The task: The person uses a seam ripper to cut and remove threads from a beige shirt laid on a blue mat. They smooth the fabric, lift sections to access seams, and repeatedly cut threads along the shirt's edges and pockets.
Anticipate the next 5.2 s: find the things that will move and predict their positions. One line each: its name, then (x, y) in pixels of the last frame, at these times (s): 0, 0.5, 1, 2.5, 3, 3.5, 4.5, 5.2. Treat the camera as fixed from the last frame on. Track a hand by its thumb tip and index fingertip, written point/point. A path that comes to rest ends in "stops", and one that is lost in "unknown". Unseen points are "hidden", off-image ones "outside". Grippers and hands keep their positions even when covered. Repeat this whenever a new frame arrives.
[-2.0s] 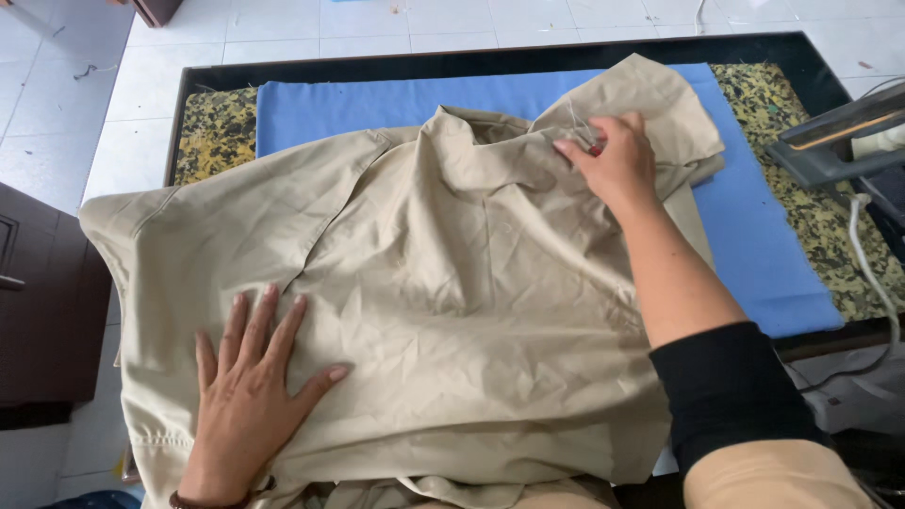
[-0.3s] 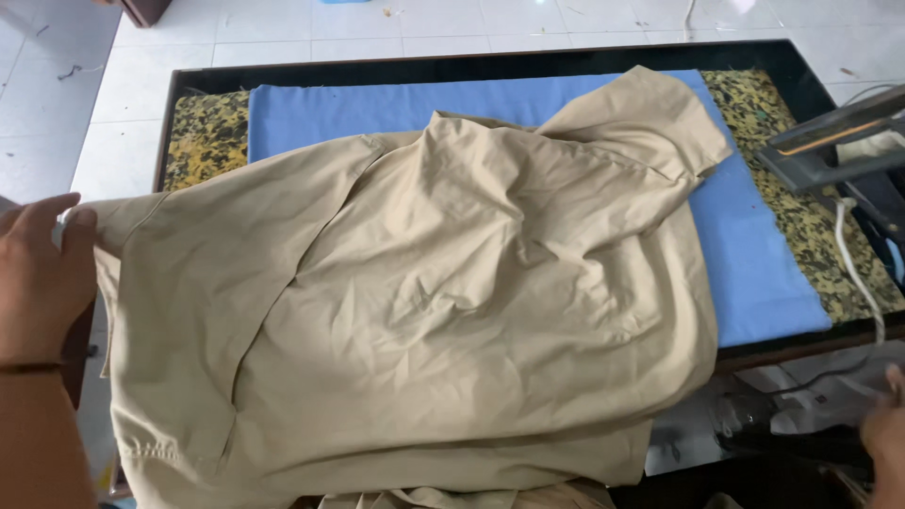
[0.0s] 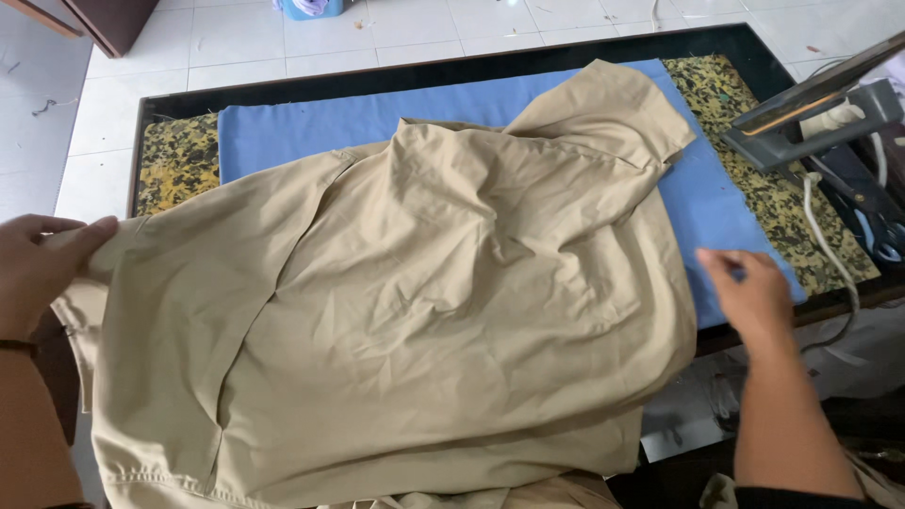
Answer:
beige shirt: (396, 290) (374, 318) (412, 327) (407, 375) (377, 301) (411, 286) (405, 321) (399, 345)
red and black thread snips: hidden (677, 266) (758, 274) (501, 159) (586, 55) (718, 87) (462, 212) (389, 295)
left hand: (105, 221)/(75, 229) (32, 246)/(33, 237) (17, 380)/(24, 358) (27, 436)/outside outside outside (333, 339)/(312, 335) (336, 333)/(311, 338)
right hand: (709, 257)/(717, 273) (654, 256)/(661, 268) (733, 266)/(751, 273) (469, 153)/(479, 132) (557, 67)/(566, 65) (667, 83)/(691, 77) (439, 225)/(441, 199) (361, 307)/(356, 297)

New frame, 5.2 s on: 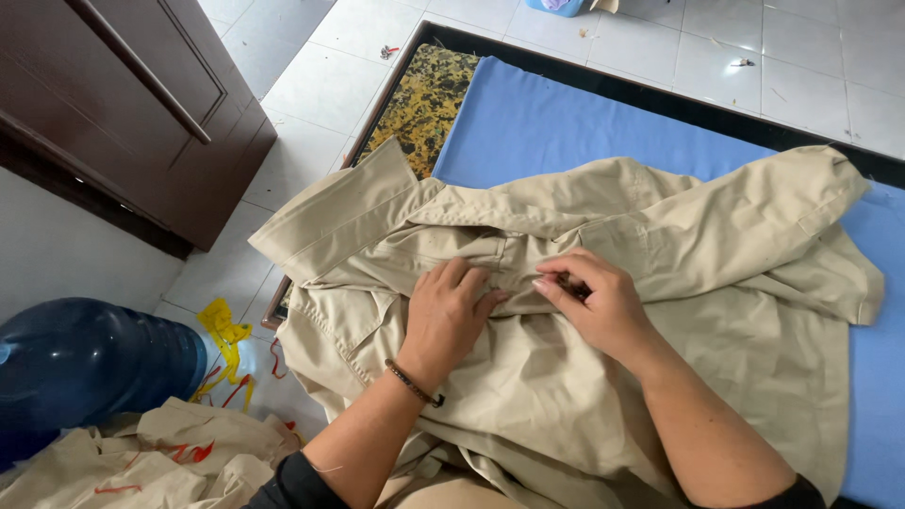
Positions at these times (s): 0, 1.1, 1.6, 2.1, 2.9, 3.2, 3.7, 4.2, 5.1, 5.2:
red and black thread snips: (571, 286) (499, 290) (494, 288) (500, 304) (537, 301) (539, 301) (616, 307) (758, 239) (819, 396) (821, 397)
left hand: (504, 291)/(482, 283) (479, 288)/(471, 296) (483, 292)/(472, 296) (479, 290)/(470, 296) (479, 302)/(477, 306) (466, 292)/(463, 297) (286, 277)/(271, 247) (540, 265)/(547, 226) (575, 314)/(593, 248) (560, 326)/(577, 240)
right hand: (540, 282)/(540, 271) (506, 297)/(504, 277) (503, 288)/(505, 287) (505, 309)/(504, 301) (515, 297)/(517, 285) (516, 297)/(518, 286) (587, 294)/(582, 287) (765, 252)/(769, 217) (843, 404)/(834, 349) (820, 382)/(818, 348)

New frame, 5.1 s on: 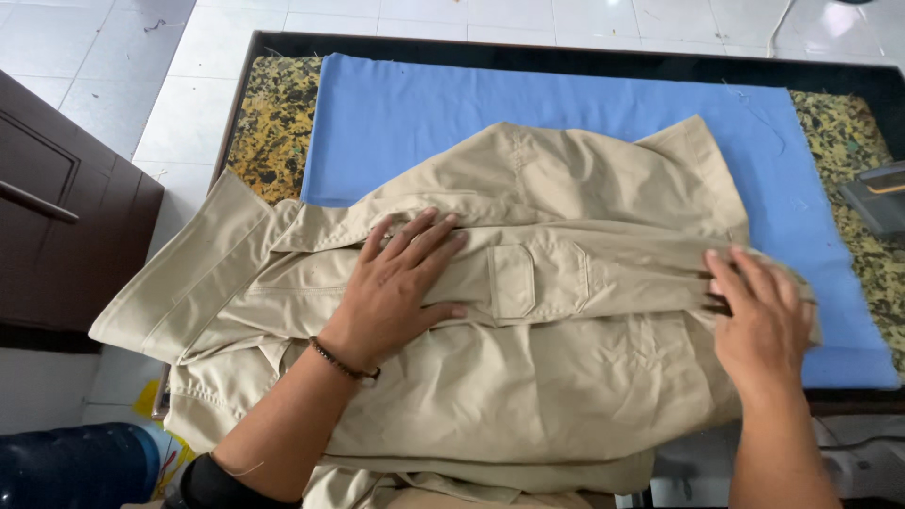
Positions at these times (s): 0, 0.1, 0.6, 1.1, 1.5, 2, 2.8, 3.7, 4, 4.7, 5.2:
red and black thread snips: (717, 301) (719, 302) (718, 299) (729, 271) (516, 260) (525, 261) (539, 259) (552, 263) (556, 263) (590, 253) (586, 318)
left hand: (467, 304)/(464, 232) (459, 319)/(450, 228) (480, 256)/(476, 260) (469, 250)/(469, 249) (466, 239)/(462, 237) (479, 246)/(468, 246) (474, 253)/(467, 253) (446, 212)/(457, 206) (498, 224)/(503, 215) (507, 308)/(513, 301) (513, 340)/(509, 262)
right hand: (738, 302)/(717, 255) (715, 288)/(707, 257) (715, 285)/(708, 257) (698, 254)/(695, 233) (501, 263)/(503, 246) (507, 259)/(510, 250) (519, 256)/(521, 250) (532, 253)/(532, 247) (537, 253)/(535, 248) (607, 235)/(584, 233) (565, 315)/(564, 313)

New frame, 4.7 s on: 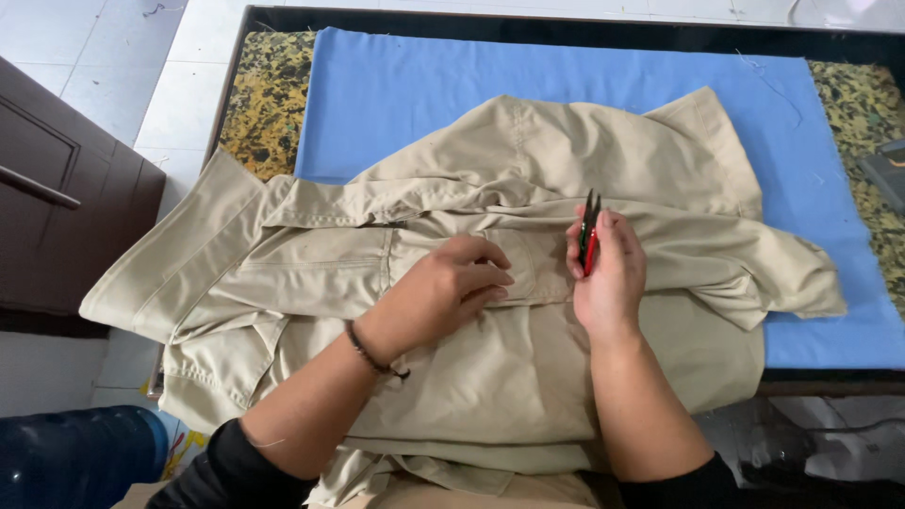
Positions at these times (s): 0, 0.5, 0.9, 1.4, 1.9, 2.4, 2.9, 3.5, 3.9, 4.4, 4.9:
beige shirt: (474, 290) (468, 293) (465, 293) (462, 293) (468, 299) (468, 302) (465, 301) (459, 302) (473, 294) (482, 288) (498, 273)
red and black thread snips: (588, 235) (583, 302) (511, 316) (546, 278) (559, 272) (520, 304) (517, 304) (596, 272) (688, 253) (730, 267) (661, 280)
left hand: (500, 290)/(506, 283) (508, 324)/(504, 245) (499, 332)/(502, 251) (494, 323)/(495, 279) (494, 300)/(484, 300) (493, 286)/(480, 287) (495, 290)/(480, 287) (508, 298)/(501, 254) (511, 309)/(507, 245) (577, 245)/(576, 231) (592, 236)/(596, 217)
right hand: (605, 216)/(582, 214) (562, 299)/(561, 297) (511, 308)/(501, 302) (522, 276)/(518, 280) (536, 279)/(532, 266) (512, 311)/(524, 304) (507, 305)/(518, 301) (569, 270)/(599, 249) (658, 246)/(663, 247) (697, 260)/(693, 252) (616, 263)/(631, 243)

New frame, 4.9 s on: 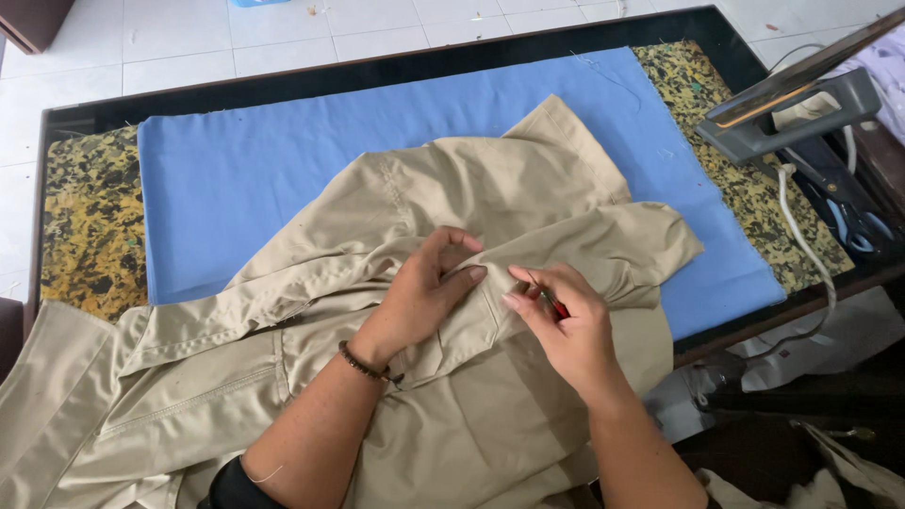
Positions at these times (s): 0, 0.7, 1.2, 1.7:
red and black thread snips: (552, 301) (541, 302) (516, 299) (515, 301)
left hand: (478, 273)/(478, 251) (479, 280)/(496, 266) stops
right hand: (507, 296)/(515, 272) (535, 310)/(531, 289) (502, 303)/(519, 288) (501, 299)/(517, 291)

